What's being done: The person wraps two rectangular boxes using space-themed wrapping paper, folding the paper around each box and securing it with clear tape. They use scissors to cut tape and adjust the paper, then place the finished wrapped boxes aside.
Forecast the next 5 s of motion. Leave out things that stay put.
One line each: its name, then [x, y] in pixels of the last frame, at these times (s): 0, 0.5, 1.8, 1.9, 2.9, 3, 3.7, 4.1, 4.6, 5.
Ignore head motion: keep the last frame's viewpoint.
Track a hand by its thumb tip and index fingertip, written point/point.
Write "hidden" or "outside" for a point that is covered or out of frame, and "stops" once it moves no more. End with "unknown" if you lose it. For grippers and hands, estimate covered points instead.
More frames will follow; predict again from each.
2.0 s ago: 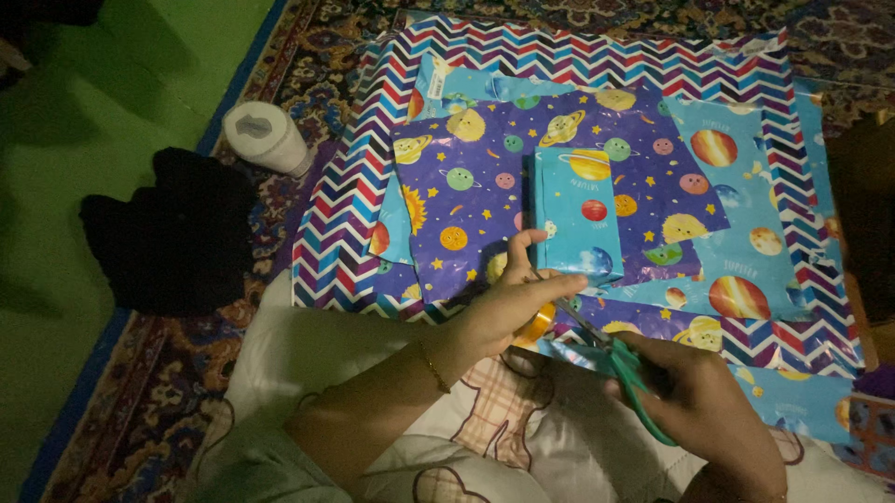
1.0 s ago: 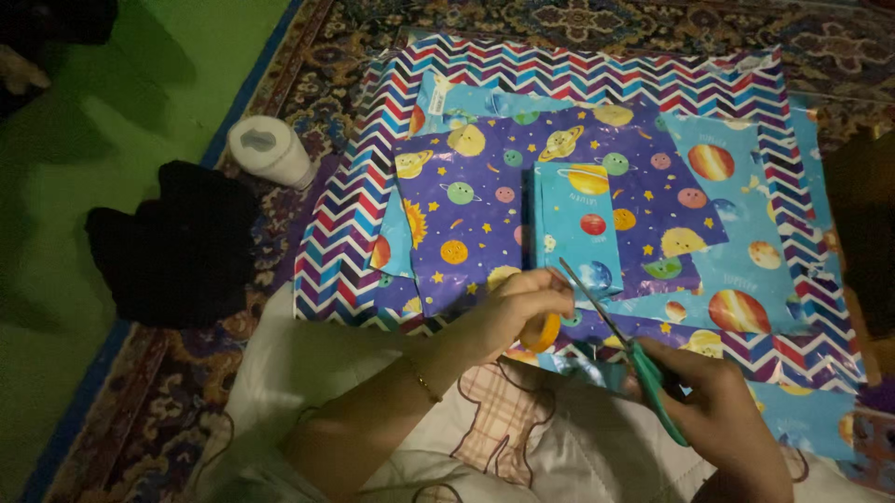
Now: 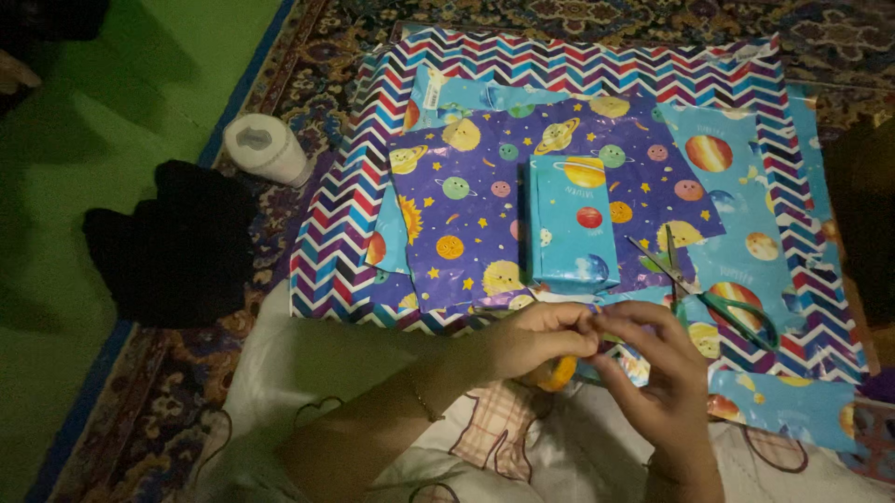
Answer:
roll of clear yellowish tape: [558, 373] [549, 377] hidden hidden [476, 237] stops
strip of clear tape: [604, 335] [594, 336] [619, 314] [621, 312] [586, 296] [587, 294] [592, 294] [591, 293] [592, 293] [600, 296]
left hand: [594, 344]/[594, 351] [586, 352]/[586, 367] [499, 252]/[499, 245] [504, 254]/[513, 235] [547, 303]/[552, 291] [547, 301]/[552, 288] [573, 299]/[574, 270] [571, 300]/[572, 278] [568, 280]/[565, 279] [570, 278]/[564, 282]
right hand: [594, 358]/[605, 321] [602, 354]/[601, 334] [664, 329]/[672, 311] [648, 327]/[657, 304] [601, 302]/[624, 293] [603, 299]/[629, 287] stops

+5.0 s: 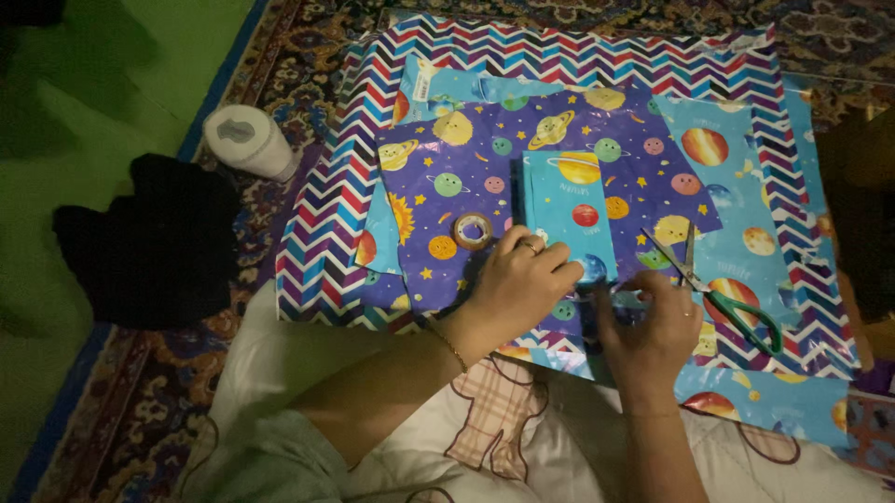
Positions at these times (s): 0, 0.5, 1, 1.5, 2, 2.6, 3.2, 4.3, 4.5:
left hand: [569, 273]/[563, 277] [568, 280]/[565, 278] [569, 289]/[565, 277] [566, 285]/[564, 276] [552, 292]/[568, 274] [548, 295]/[566, 276] [546, 291]/[563, 275] [558, 285]/[562, 274] [557, 281]/[560, 276]
right hand: [599, 292]/[632, 279] [629, 291]/[660, 261] [589, 301]/[594, 297] [587, 295]/[594, 290] [579, 298]/[585, 294] [571, 295]/[579, 293] [569, 294]/[579, 291] [573, 295]/[580, 290] [577, 300]/[582, 291]

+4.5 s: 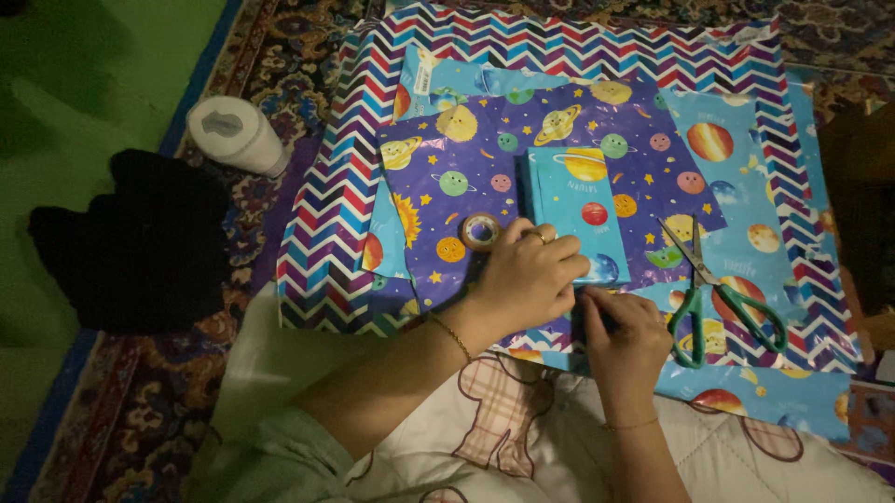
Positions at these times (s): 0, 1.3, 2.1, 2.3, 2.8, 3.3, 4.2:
box wrapped in blue planet paper: [575, 215] [573, 216] [573, 215] [572, 216] [566, 216] [616, 202] [610, 257]
left hand: [568, 281]/[573, 276] [563, 283]/[570, 276] [564, 284]/[573, 275] [563, 286]/[571, 277] [553, 261]/[533, 207] [569, 266]/[548, 192] [504, 280]/[511, 172]
right hand: [587, 300]/[593, 291] [648, 291]/[653, 293] [599, 290]/[627, 273] [605, 289]/[626, 275] [624, 288]/[644, 258] [604, 302]/[632, 265] [683, 323]/[668, 264]

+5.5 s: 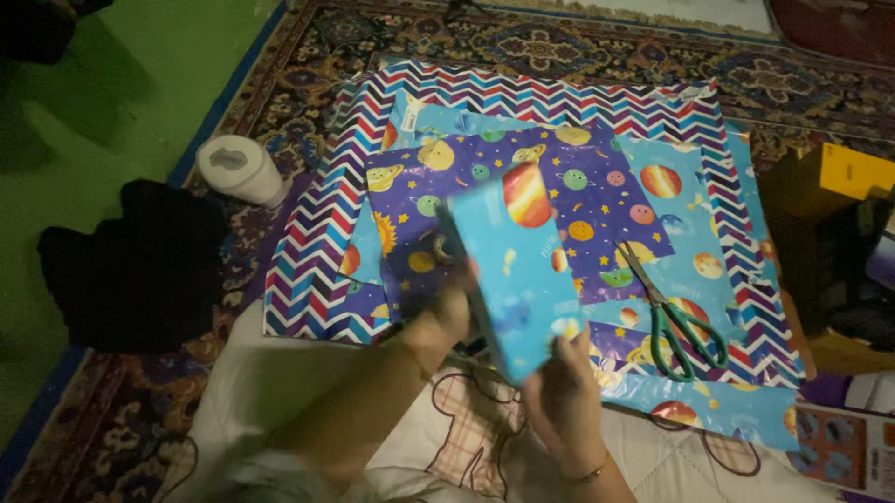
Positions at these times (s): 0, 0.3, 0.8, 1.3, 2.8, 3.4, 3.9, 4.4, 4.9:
box wrapped in blue planet paper: [515, 270] [538, 267] [560, 264] [666, 255] [609, 229] [660, 182] [769, 185] [737, 198] [750, 192]
green-handled scissors: [667, 313] [667, 313] [667, 313] [667, 313] [667, 313] [667, 313] [667, 313] [667, 313] [675, 338]
left hand: [464, 250]/[532, 211] [480, 217]/[536, 218] [508, 222]/[531, 223] [545, 304]/[555, 268] [546, 271]/[543, 226] [561, 316]/[567, 267] [567, 330]/[576, 277] [567, 328]/[575, 278] [567, 318]/[569, 272]
right hand: [574, 339]/[561, 304] [571, 338]/[569, 299] [598, 324]/[599, 289] [688, 317]/[693, 288] [616, 291]/[655, 249] [667, 252]/[703, 225] [807, 208]/[794, 209] [763, 213]/[784, 213] [630, 292]/[649, 257]

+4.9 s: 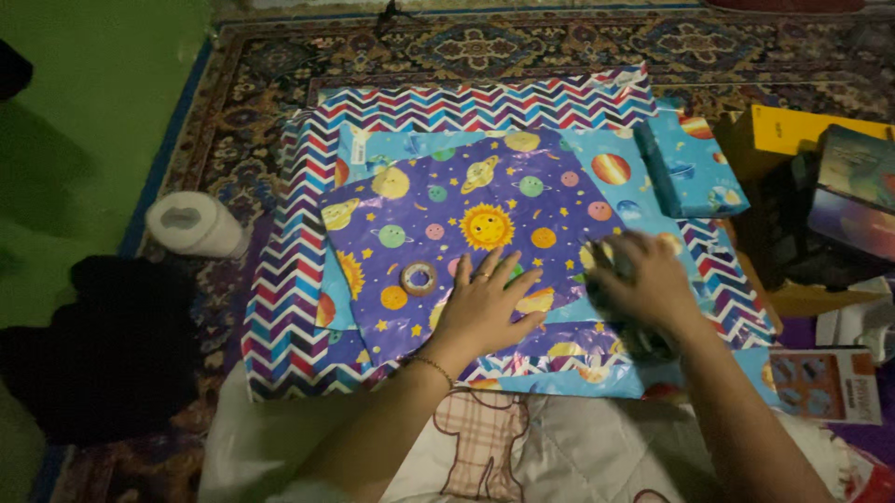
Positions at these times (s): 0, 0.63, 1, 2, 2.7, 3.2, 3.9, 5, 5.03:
green-handled scissors: [643, 324] [670, 304] stops
roll of clear yellowish tape: [418, 278] [418, 278] [411, 278] [652, 267] [661, 268] stops
purple space wrapping paper sheet: [478, 238] [478, 238] [478, 238] [457, 107] [476, 215] [497, 220] [522, 230] stops
green tea box: hidden hidden hidden hidden hidden hidden [783, 200] [488, 241] [485, 243]
flat teal and purple illustrated package: [856, 193] [856, 193] [856, 193] [856, 193] [856, 193] [856, 193] [859, 194] [653, 282] [680, 268]
left hand: [542, 318]/[536, 271] [525, 316]/[529, 288] [524, 312]/[521, 276] [324, 56]/[353, 43] [422, 238]/[392, 217] [490, 307]/[483, 255] [492, 309]/[490, 272] [477, 273]/[485, 251] [465, 272]/[478, 252]
right hand: [598, 278]/[610, 241] [565, 284]/[559, 250] [426, 291]/[412, 284] [652, 285]/[662, 267] [555, 321]/[552, 286] [788, 237]/outside [826, 267]/[868, 242] [697, 326]/[726, 327] [728, 315]/[754, 316]

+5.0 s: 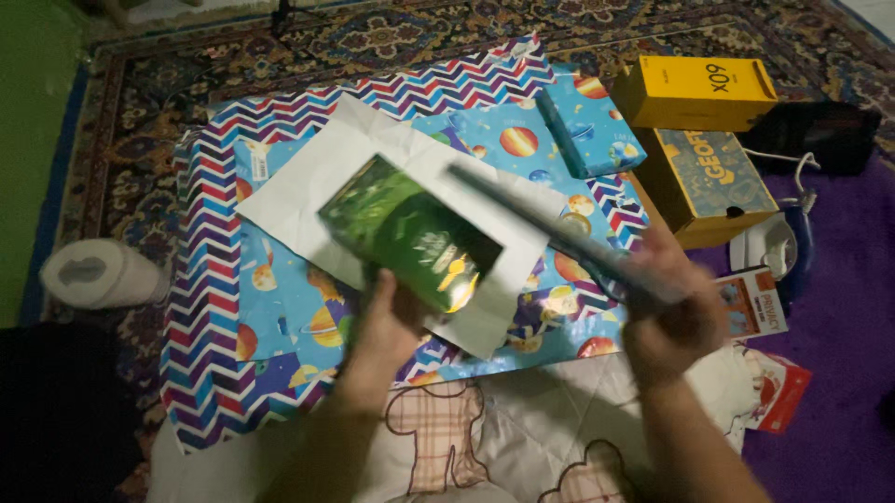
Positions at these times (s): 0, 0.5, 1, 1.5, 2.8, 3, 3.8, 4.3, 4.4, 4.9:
purple space wrapping paper sheet: [406, 156] [406, 156] [406, 156] [406, 156] [364, 182] [218, 127] [350, 306] [343, 310] [352, 304] [353, 315]
green tea box: [411, 235] [329, 242] [326, 243] [399, 233] [671, 229] [657, 238] [647, 242] [510, 242] [472, 242] [431, 262]
flat teal and purple illustrated package: [559, 233] [749, 153] [709, 171] [651, 214] stops
left hand: [383, 270]/[399, 247] [294, 280]/[334, 251] [286, 284]/[325, 254] [353, 273]/[365, 249] [297, 197]/[307, 200] [100, 141]/[105, 140] [509, 316]/[506, 307] [286, 322]/[281, 306] [232, 328]/[219, 308] [256, 338]/[251, 343]
right hand: [618, 269]/[640, 266] [722, 176]/[714, 170] [674, 212]/[673, 195] [663, 204]/[682, 170] [676, 307]/[709, 275] [676, 298]/[711, 277] [647, 306]/[686, 289] [486, 309]/[519, 290] [446, 306]/[475, 280] [392, 330]/[415, 298]

